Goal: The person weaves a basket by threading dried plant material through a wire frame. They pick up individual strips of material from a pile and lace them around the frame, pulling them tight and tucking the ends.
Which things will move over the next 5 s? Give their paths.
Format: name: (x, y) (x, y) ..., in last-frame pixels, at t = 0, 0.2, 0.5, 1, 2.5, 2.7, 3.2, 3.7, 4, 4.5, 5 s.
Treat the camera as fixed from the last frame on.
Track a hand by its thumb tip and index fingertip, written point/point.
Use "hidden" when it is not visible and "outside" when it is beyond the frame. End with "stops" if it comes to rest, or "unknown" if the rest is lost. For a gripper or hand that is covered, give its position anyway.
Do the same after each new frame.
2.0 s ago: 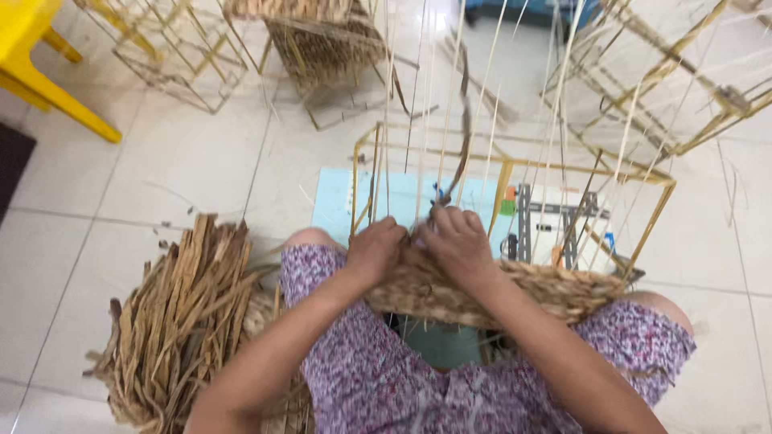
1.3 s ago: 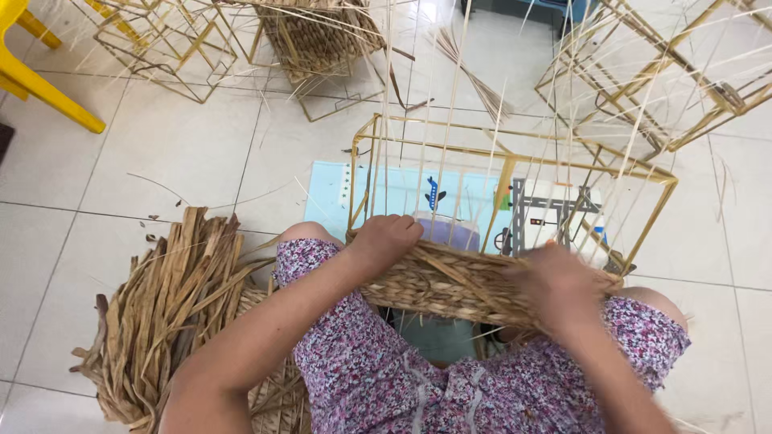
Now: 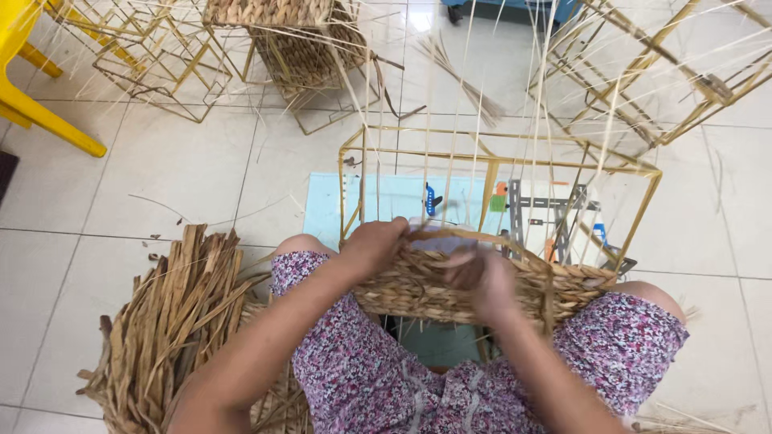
partly woven wire-frame basket: (492, 235) (495, 229) (496, 230) (499, 229) (491, 237) (491, 234) (491, 236) (488, 234) (489, 233) (467, 225) (459, 225)
brown dried plant strip: (489, 239) (442, 228) (445, 231) (434, 253) (445, 263) (450, 259) (450, 261) (462, 270) (451, 264) hidden hidden
left hand: (404, 244)/(400, 233) (407, 240)/(407, 239) (401, 249)/(406, 244) (415, 245)/(418, 238) (426, 253)/(431, 248) (433, 259)/(439, 252) (430, 250)/(431, 242) (434, 258)/(436, 255) (440, 252)/(434, 245) (224, 317)/(231, 318) (260, 341)/(257, 340)
right hand: (471, 244)/(452, 256) (481, 266)/(478, 247) (488, 237)/(504, 208) (439, 270)/(440, 259) (455, 279)/(462, 269) (452, 265)/(458, 259) (436, 259)/(437, 247) (485, 260)/(494, 239) (459, 269)/(466, 265) (475, 281)/(481, 269) (462, 281)/(464, 268)

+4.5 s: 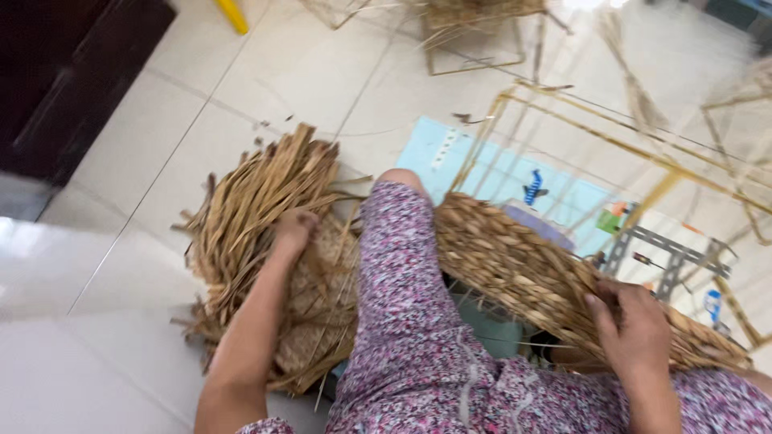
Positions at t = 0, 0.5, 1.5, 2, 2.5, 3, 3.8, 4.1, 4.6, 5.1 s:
partly woven wire-frame basket: (591, 235) (583, 231) (592, 233) (592, 233) (592, 233) (592, 233) (592, 233) (627, 254) (613, 249) (612, 250)
long golden dried plant strip: hidden (331, 258) (414, 244) (262, 243) hidden hidden hidden hidden hidden hidden
tan dried plant strip: hidden hidden hidden hidden (302, 254) (292, 191) (618, 331) (701, 385) (672, 359) (673, 366)
left hand: (312, 214)/(317, 218) (332, 250)/(328, 247) (416, 244)/(413, 239) (117, 158)/(138, 152) (323, 257)/(309, 264) (318, 227)/(318, 224) (475, 252)/(473, 246) (577, 277)/(576, 273) (550, 268)/(558, 266) (565, 261)/(579, 256)
right hand: (589, 297)/(601, 288) (574, 291)/(583, 278) (466, 294)/(462, 285) (461, 306)/(452, 290) (442, 311)/(435, 287) (413, 284)/(407, 271) outside (608, 301)/(612, 289) (565, 260)/(569, 255) (587, 297)/(600, 296)

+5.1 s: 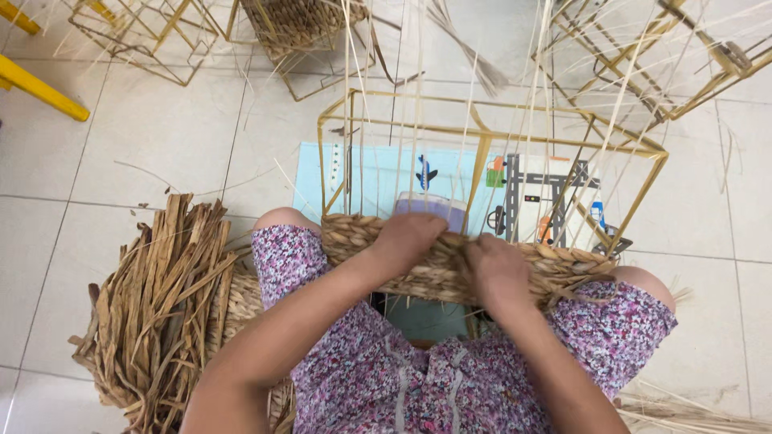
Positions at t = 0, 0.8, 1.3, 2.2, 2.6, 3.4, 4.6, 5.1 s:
partly woven wire-frame basket: (480, 207) (477, 212) (475, 203) (473, 210) (471, 207) (469, 213) (467, 210) (463, 211)
tan dried plant strip: (537, 287) (517, 271) (552, 256) (518, 234) (535, 231) (530, 229) (495, 217) (506, 240)
left hand: (432, 235)/(440, 227) (434, 227)/(434, 219) (439, 235)/(442, 230) (455, 238)/(451, 233) (458, 231)/(455, 226) (453, 233)/(457, 227) (445, 226)/(447, 213) (450, 215)/(445, 215)
right hand: (458, 259)/(467, 253) (449, 240)/(450, 233) (487, 235)/(494, 219) (570, 247)/(589, 216) (514, 260)/(511, 248) (476, 228)/(471, 216) (519, 235)/(533, 212) (545, 247)/(554, 248)

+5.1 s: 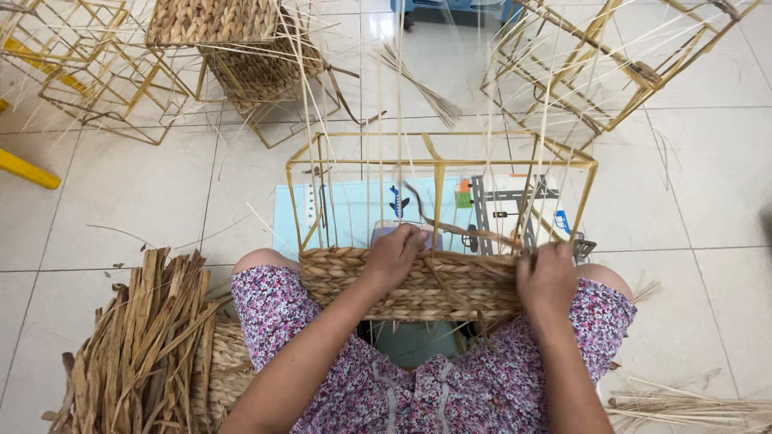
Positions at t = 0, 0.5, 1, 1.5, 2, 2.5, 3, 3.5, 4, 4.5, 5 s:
partly woven wire-frame basket: (438, 231) (440, 232) (438, 229) (433, 226) (432, 229) (449, 218) (417, 225) (432, 216) (432, 221) (432, 226) (450, 221)
tan dried plant strip: (476, 253) (514, 265) (523, 264) (474, 257) (475, 257) hidden hidden hidden hidden hidden hidden
long dark-tipped dried plant strip: hidden hidden hidden hidden hidden hidden hidden hidden hidden (222, 367) (169, 389)
left hand: (421, 236)/(418, 237) (434, 257)/(437, 253) (440, 254)/(443, 250) (442, 252)/(445, 250) (440, 255)/(437, 247) (436, 260)/(431, 255) outside outside outside/(264, 417) (236, 356)/(234, 355) (180, 367)/(174, 375)
right hand: (513, 254)/(521, 254) (555, 265)/(559, 261) (593, 276)/(560, 278) (496, 251)/(477, 255) (458, 266)/(459, 244) (462, 275)/(469, 266) (489, 252)/(496, 247) (475, 274)/(481, 264) (478, 287)/(484, 273) (466, 292)/(468, 276) (412, 294)/(407, 289)

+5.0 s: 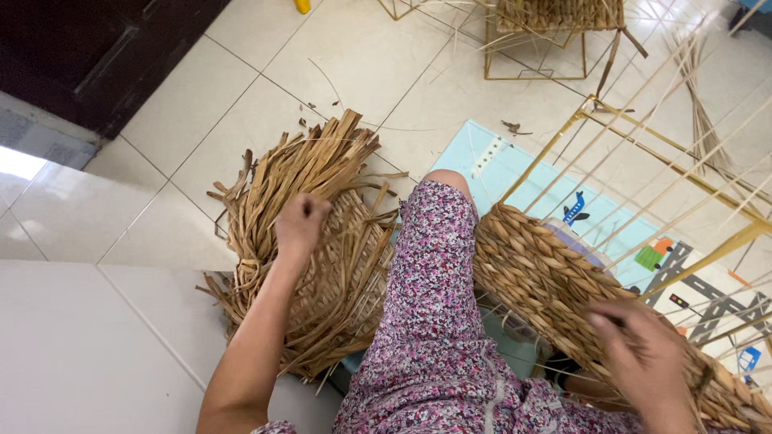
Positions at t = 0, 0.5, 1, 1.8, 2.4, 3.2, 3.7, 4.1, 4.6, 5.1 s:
partly woven wire-frame basket: (627, 259) (627, 259) (627, 259) (632, 268) (613, 262) (604, 261) (606, 262) (606, 256) stops
long dark-tipped dried plant strip: (316, 223) (486, 267) outside outside outside outside outside outside outside outside
left hand: (333, 213)/(323, 214) (394, 257)/(399, 251) (299, 222)/(287, 204) (659, 332)/(664, 327) (648, 323)/(663, 321) (664, 319)/(671, 319) (660, 323)/(662, 328) (666, 330)/(682, 333) (685, 347)/(689, 342) (683, 339)/(683, 337)
right hand: (594, 319)/(589, 310) (596, 284)/(584, 281) outside/(770, 377) (677, 336)/(673, 331) (668, 366)/(677, 363) (661, 369)/(657, 368) (707, 367)/(720, 365) (706, 394)/(719, 385) (704, 351)/(700, 323) (734, 418)/(726, 392)

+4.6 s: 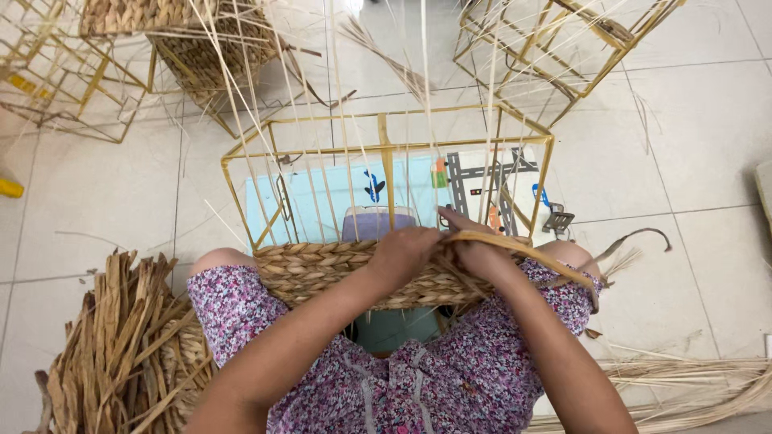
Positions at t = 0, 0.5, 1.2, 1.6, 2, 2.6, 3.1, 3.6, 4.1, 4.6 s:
partly woven wire-frame basket: (390, 212) (391, 212) (387, 214) (383, 216) (382, 210) (375, 216) (366, 217) (362, 209) (366, 218) (366, 216)
long dark-tipped dried plant strip: (525, 248) (534, 268) (542, 254) (533, 251) (551, 248) (542, 260) (557, 259) (555, 250) (541, 207) (550, 207)
left hand: (437, 244)/(437, 238) (439, 237)/(439, 235) (438, 233)/(433, 227) (436, 235)/(420, 228) (446, 247)/(453, 241) (448, 245)/(444, 233) (437, 232)/(437, 231) (442, 228)/(445, 226) (450, 229)/(447, 224) (456, 223)/(451, 220)
right hand: (449, 235)/(437, 219) (484, 265)/(469, 253) (622, 226)/(621, 220) (461, 277)/(468, 259) (484, 240)/(482, 239) (457, 255)/(460, 239) (473, 236)/(470, 218) (483, 249)/(479, 236) (469, 231)/(460, 218) (487, 240)/(475, 234)

